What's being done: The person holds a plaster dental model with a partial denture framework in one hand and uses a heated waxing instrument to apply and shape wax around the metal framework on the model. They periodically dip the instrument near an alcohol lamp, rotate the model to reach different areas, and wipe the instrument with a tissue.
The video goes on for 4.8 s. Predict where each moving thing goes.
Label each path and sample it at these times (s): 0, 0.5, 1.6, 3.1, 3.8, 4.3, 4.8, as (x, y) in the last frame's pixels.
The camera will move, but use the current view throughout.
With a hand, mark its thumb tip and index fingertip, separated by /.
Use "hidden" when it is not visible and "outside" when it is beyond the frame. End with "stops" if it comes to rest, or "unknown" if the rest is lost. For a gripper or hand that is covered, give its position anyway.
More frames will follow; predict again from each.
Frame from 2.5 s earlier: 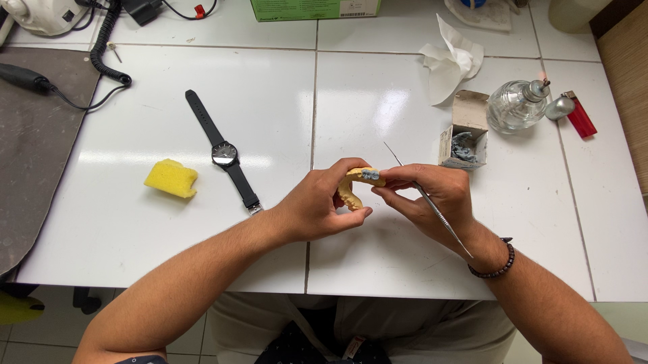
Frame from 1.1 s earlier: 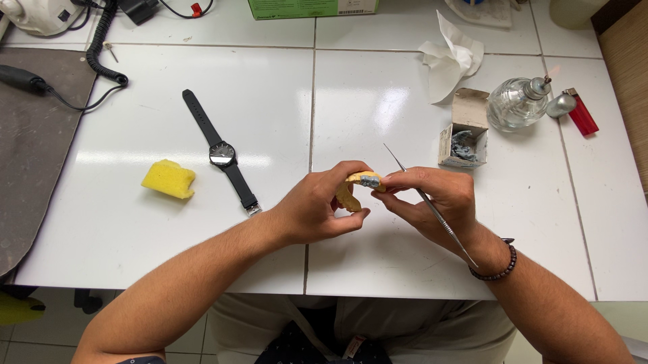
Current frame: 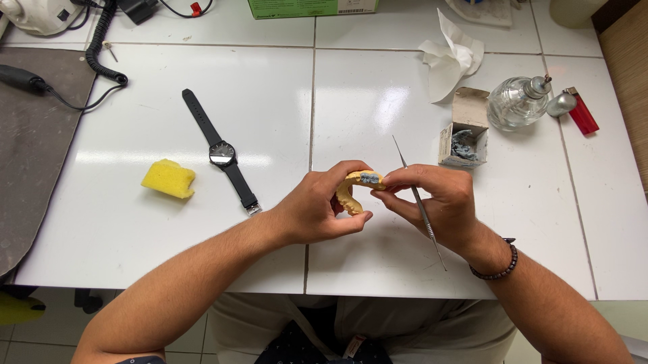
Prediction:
yellow plaster dental model: (353, 185) (349, 179) (347, 192) (341, 197) (338, 181) (325, 183) (325, 183)
metal waxing instrument: (420, 204) (569, 151) (549, 139) (467, 35) (450, 46) (410, 154) (373, 173)
crumpled white tissue: (451, 57) (451, 57) (451, 57) (441, 48) (418, 28) (338, 129) (326, 111)
left hand: (367, 218)/(371, 171) (366, 208)/(364, 170) (377, 216)/(329, 212) (363, 231)/(321, 203) (343, 212)/(335, 165) (331, 148)/(342, 147) (313, 124)/(321, 112)
right hand: (377, 194)/(383, 178) (618, 131)/(521, 162) (542, 112)/(513, 110) (432, 40)/(464, 25) (420, 37)/(427, 31) (388, 135)/(360, 125) (379, 158)/(368, 189)

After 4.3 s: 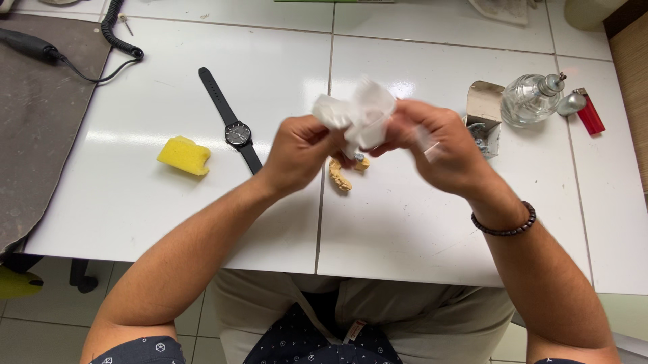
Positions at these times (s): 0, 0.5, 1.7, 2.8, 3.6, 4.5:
metal waxing instrument: (427, 142) (387, 160) (359, 168) (366, 156) (362, 149) (358, 152)
crumpled white tissue: (356, 114) (344, 96) (277, 55) (273, 56) (328, 99) (329, 103)
left hand: (348, 133)/(358, 133) (332, 109)/(339, 97) (276, 66)/(254, 48) (277, 62)/(268, 41) (320, 103)/(311, 69) (320, 102)/(312, 80)
right hand: (408, 122)/(379, 112) (394, 146)/(381, 175) (356, 165)/(340, 178) (363, 158)/(349, 162) (361, 153)/(352, 155) (356, 155)/(345, 157)

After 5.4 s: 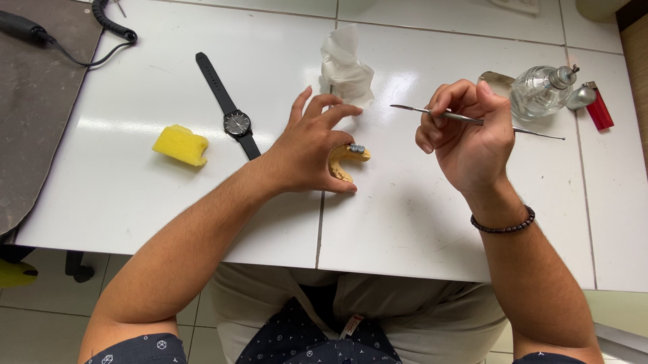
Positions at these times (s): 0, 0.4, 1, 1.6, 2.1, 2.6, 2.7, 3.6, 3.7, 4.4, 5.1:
yellow plaster dental model: (343, 159) (344, 140) (344, 135) (351, 141) (350, 141) (351, 141) (350, 141) (351, 141) (352, 141) (354, 147) (353, 147)
metal waxing instrument: (476, 121) (477, 116) (560, 97) (624, 82) (619, 78) (613, 74) (608, 76) (557, 108) (560, 108) (531, 128) (548, 127)
silver alcohol lamp cap: (580, 97) (580, 97) (581, 96) (582, 95) (611, 56) (566, 77) stops
left hand: (350, 194)/(344, 152) (352, 173)/(353, 126) (353, 167)/(353, 117) (362, 169)/(362, 121) (361, 169)/(362, 121) (359, 169)/(361, 120) (360, 168)/(362, 119) (363, 169)/(367, 122) (363, 170)/(369, 122) (364, 174)/(371, 126) (362, 175)/(371, 127)
right hand: (490, 81)/(446, 119) (500, 72)/(430, 101) (570, 68)/(529, 93) (568, 97)/(592, 83) (600, 75)/(618, 53) (582, 72)/(592, 70) (635, 59)/(616, 55) (525, 54)/(505, 67) (537, 54)/(500, 63) (498, 76)/(467, 94) (522, 68)/(465, 94)

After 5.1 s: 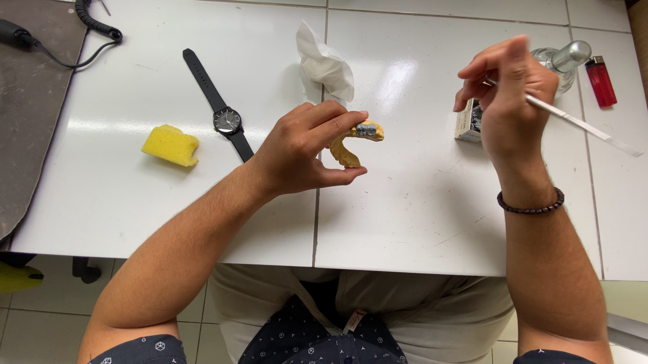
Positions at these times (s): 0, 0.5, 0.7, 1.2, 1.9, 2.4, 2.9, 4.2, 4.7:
yellow plaster dental model: (348, 140) (349, 139) (348, 141) (349, 140) (348, 145) (349, 150) (349, 153) (348, 147) (349, 147)
metal waxing instrument: (555, 111) (546, 105) (544, 97) (552, 97) (544, 101) (547, 99) (520, 110) (493, 123) (471, 161)
left hand: (360, 168)/(366, 117) (361, 167)/(368, 118) (360, 168)/(367, 119) (362, 167)/(367, 118) (363, 176)/(364, 123) (367, 188)/(364, 136) (368, 192)/(362, 141) (372, 179)/(351, 146) (377, 181)/(348, 153)
right hand: (526, 48)/(466, 79) (493, 50)/(468, 83) (487, 57)/(465, 73) (538, 60)/(461, 70) (521, 54)/(454, 86) (550, 59)/(447, 90) (473, 68)/(442, 108) (413, 115)/(413, 111) (393, 136)/(409, 137)

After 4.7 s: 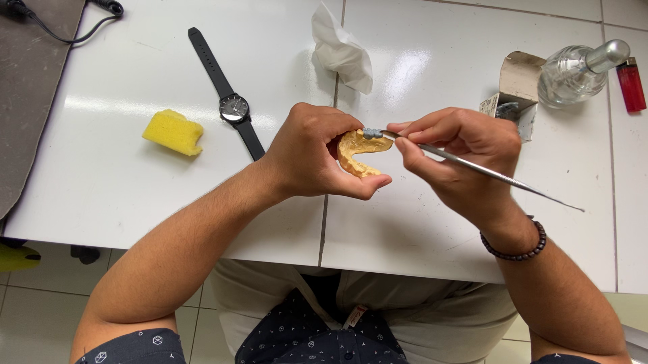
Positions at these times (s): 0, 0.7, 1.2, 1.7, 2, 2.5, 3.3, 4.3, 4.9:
metal waxing instrument: (480, 170) (466, 180) (469, 178) (471, 178) (478, 177) (513, 175) (513, 149) (479, 170) (473, 177)
left hand: (382, 184)/(353, 153) (381, 182)/(351, 152) (382, 184)/(354, 149) (382, 183)/(357, 146) (380, 183)/(358, 145) (375, 184)/(374, 135) (354, 172)/(367, 125) (383, 154)/(356, 127) (378, 152)/(356, 128)
right hand: (401, 139)/(418, 141) (392, 144)/(409, 149) (394, 145)/(409, 150) (393, 144)/(410, 152) (396, 144)/(411, 150) (425, 133)/(440, 136) (470, 113)/(435, 140) (399, 139)/(411, 145) (389, 139)/(402, 147)

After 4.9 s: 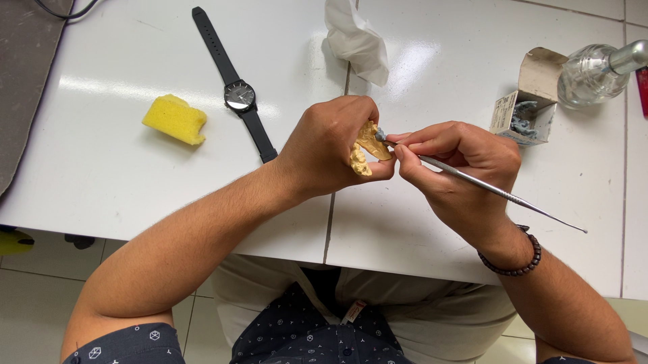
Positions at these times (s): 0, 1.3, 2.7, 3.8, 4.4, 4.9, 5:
metal waxing instrument: (484, 186) (489, 182) (479, 193) (565, 139) (482, 163) stops
left hand: (389, 156)/(368, 131) (387, 158)/(366, 133) (392, 154)/(364, 137) (395, 178)/(374, 146) (383, 166)/(364, 143) stops
right hand: (402, 144)/(414, 153) (403, 146)/(418, 155) (397, 150)/(415, 160) (532, 118)/(475, 105) (400, 155)/(401, 143) (405, 148)/(404, 137) (402, 148)/(404, 141)

